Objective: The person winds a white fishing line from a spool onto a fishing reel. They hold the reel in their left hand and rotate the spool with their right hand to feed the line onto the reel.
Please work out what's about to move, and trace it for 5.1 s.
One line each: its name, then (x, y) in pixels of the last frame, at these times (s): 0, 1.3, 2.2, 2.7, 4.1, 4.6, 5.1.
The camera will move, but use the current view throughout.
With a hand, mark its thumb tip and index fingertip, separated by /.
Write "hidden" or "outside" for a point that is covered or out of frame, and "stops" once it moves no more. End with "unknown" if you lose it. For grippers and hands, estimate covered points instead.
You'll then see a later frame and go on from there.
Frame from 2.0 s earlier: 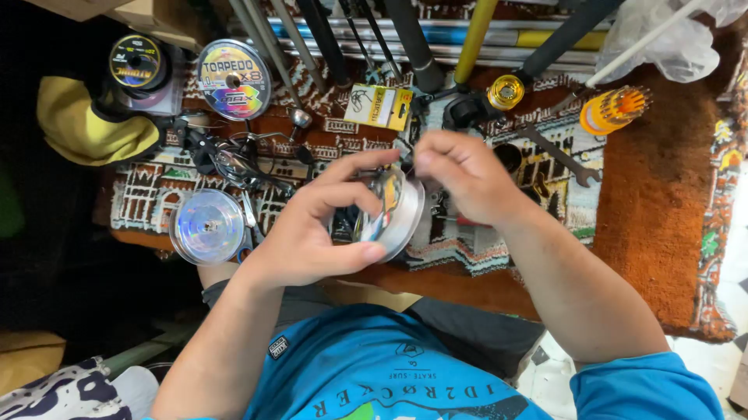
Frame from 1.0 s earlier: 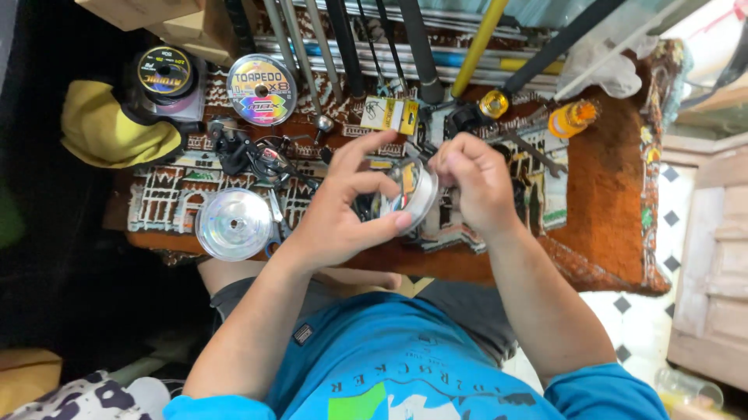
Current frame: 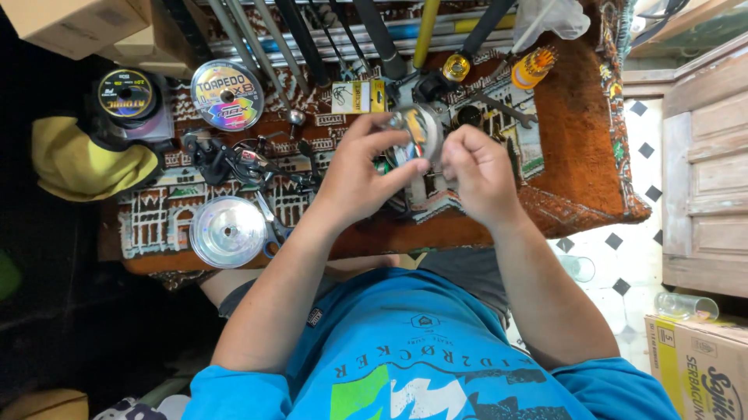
clear spool of white fishing line: (414, 138) (372, 161) (347, 168) (329, 152) (346, 128) (384, 178) (397, 184)
black and green spinning reel: (397, 203) hidden (385, 171) (383, 169) (414, 113) stops
left hand: (425, 166)/(410, 142) (387, 184)/(375, 171) (366, 204)/(357, 169) (345, 187)/(337, 152) (364, 155)/(357, 130) (412, 212)/(394, 179) (425, 215)/(411, 194)
right hand: (451, 142)/(445, 169) (389, 214)/(389, 228) (393, 189)/(366, 155) (379, 195)/(372, 154) (409, 134)/(425, 97) (384, 229)/(398, 176) (414, 232)/(413, 230)

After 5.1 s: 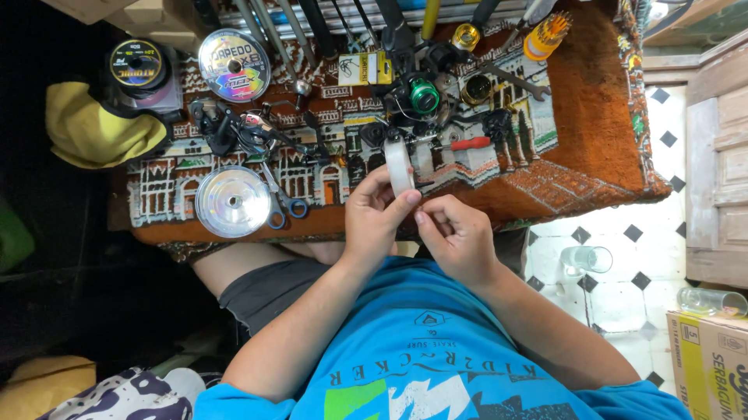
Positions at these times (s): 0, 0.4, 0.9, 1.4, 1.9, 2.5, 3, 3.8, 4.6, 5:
clear spool of white fishing line: (399, 167) (397, 161) (422, 207) (420, 189) (426, 180) (434, 200) (426, 191) (418, 189) (410, 176) (424, 210)
left hand: (427, 197)/(413, 178) (421, 186)/(409, 167) (431, 235)/(425, 221) (434, 212)/(416, 193) (420, 194)/(424, 183) (448, 232)/(432, 208) (408, 194)/(426, 191) (400, 183)/(418, 188) (395, 177)/(411, 175) (400, 211)/(423, 216)
right hand: (416, 215)/(415, 214) (423, 227)/(425, 260) (441, 191)/(447, 212) (437, 193)/(440, 212) (436, 223)/(435, 237) (458, 171)/(458, 182) (428, 222)/(432, 224) (421, 231)/(433, 240) (427, 229)/(434, 244) (433, 217)/(430, 228)

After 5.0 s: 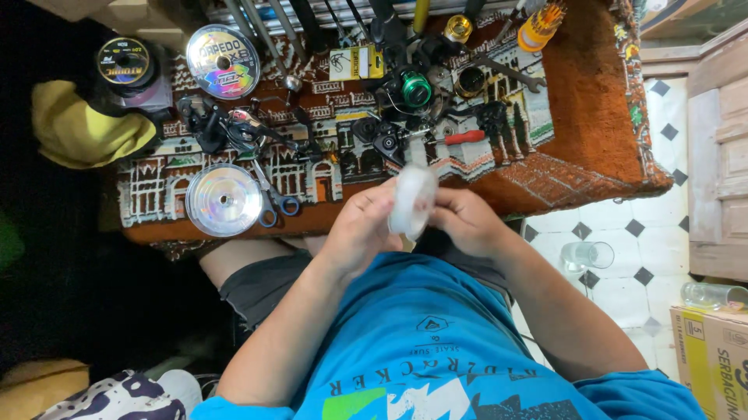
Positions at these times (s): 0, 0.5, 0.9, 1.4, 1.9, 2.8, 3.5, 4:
clear spool of white fishing line: (413, 202) (411, 180) (406, 187) (397, 169) (420, 212) (421, 214) (407, 205) (394, 172)
left hand: (387, 202)/(412, 207) (425, 205)/(406, 186) (375, 185)/(403, 183) (403, 184)/(397, 179) (420, 226)/(414, 223) (419, 224)/(417, 223) (401, 211)/(403, 215) (393, 177)/(395, 176)
right hand: (423, 210)/(421, 221) (428, 204)/(428, 220) (407, 217)/(424, 226) (415, 208)/(422, 220) (442, 174)/(445, 186) (446, 167)/(444, 179) (412, 201)/(419, 206) (402, 225)/(415, 241)

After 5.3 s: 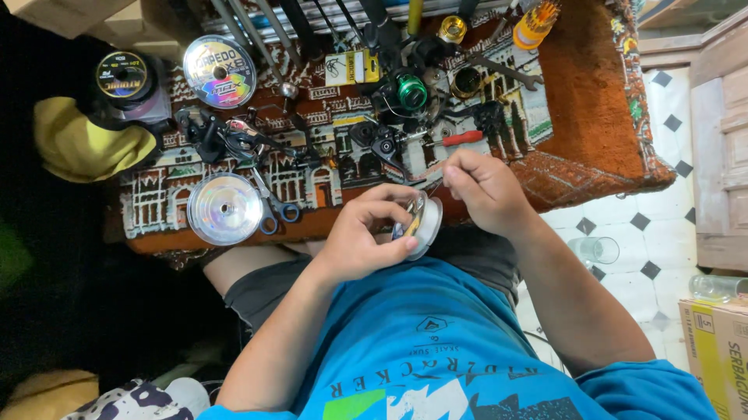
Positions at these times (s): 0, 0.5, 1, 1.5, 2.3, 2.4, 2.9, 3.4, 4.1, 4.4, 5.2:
clear spool of white fishing line: (420, 225) (395, 183) (405, 196) (404, 206) (402, 203) (413, 215) (394, 180) (413, 220) (409, 208) (412, 203) (416, 214)
left hand: (419, 248)/(413, 229) (382, 186)/(398, 183) (415, 213)/(403, 201) (393, 206)/(402, 209) (394, 210)/(401, 207) (410, 237)/(409, 219) (394, 192)/(394, 185) (411, 238)/(408, 226) (402, 225)/(408, 212) (425, 229)/(412, 208) (417, 239)/(410, 218)
right hand: (448, 168)/(447, 190) (401, 225)/(411, 237) (418, 191)/(422, 201) (408, 208)/(417, 203) (406, 214)/(418, 210) (420, 188)/(425, 190) (403, 224)/(408, 235) (447, 163)/(441, 179) (416, 191)/(427, 195) (424, 177)/(427, 184) (428, 154)/(435, 163)

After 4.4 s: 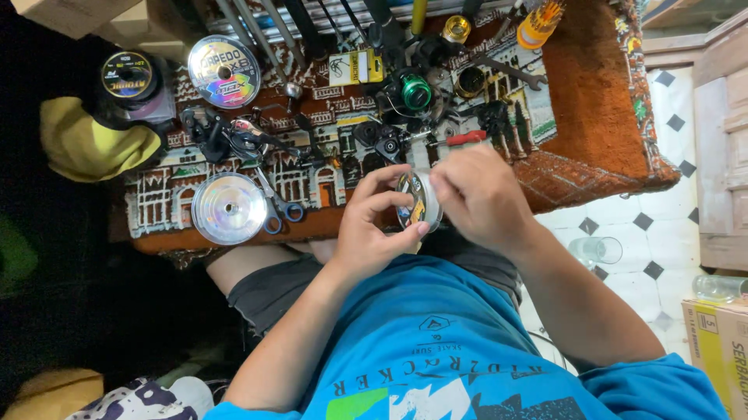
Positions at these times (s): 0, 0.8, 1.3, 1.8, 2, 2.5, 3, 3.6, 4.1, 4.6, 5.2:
clear spool of white fishing line: (417, 202) (421, 213) (388, 178) (406, 196) (393, 179) (412, 210) (386, 177) (412, 207) (379, 170) (418, 218) (385, 188)
left hand: (430, 228)/(417, 207) (422, 238)/(415, 217) (370, 188)/(386, 176) (415, 220)/(403, 203) (388, 190)/(390, 181) (421, 240)/(409, 218) (376, 184)/(383, 180) (419, 237)/(408, 211) (381, 188)/(378, 178) (412, 248)/(406, 169) (366, 188)/(378, 151)
right hand: (429, 176)/(433, 183) (434, 153)/(440, 162) (401, 229)/(410, 240) (420, 187)/(430, 197) (395, 230)/(406, 240) (428, 166)/(435, 171) (392, 234)/(406, 243) (435, 174)/(442, 178) (399, 240)/(411, 249) (428, 169)/(436, 174) (402, 227)/(409, 232)

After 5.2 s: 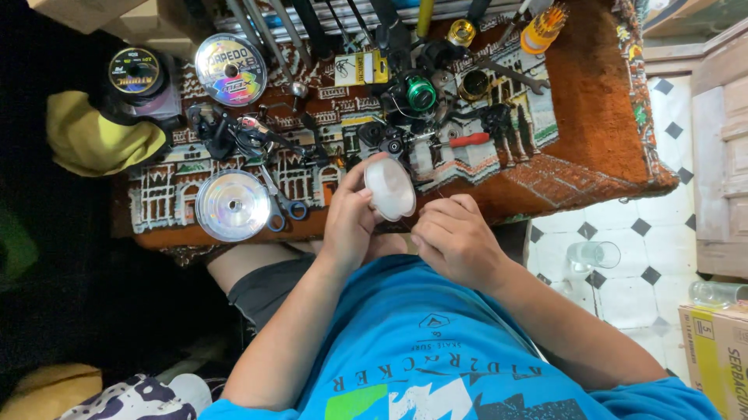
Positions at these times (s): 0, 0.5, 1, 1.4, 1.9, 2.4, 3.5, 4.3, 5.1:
clear spool of white fishing line: (389, 189) (418, 223) (391, 181) (412, 218) (402, 199) (403, 194) (405, 203) (396, 204) (403, 193)
left hand: (371, 189)/(383, 153) (424, 240)/(434, 184) (374, 176)/(376, 150) (426, 247)/(428, 182) (396, 209)/(395, 161) (422, 220)/(402, 163) (399, 213)/(405, 165) (377, 197)/(398, 160) (404, 198)/(390, 157)
right hand: (407, 228)/(413, 233) (453, 174)/(456, 184) (417, 225)/(421, 234) (446, 187)/(454, 194) (426, 212)/(434, 221) (433, 215)/(440, 229) (420, 224)/(427, 230) (423, 220)/(430, 229) (419, 231)/(426, 246)

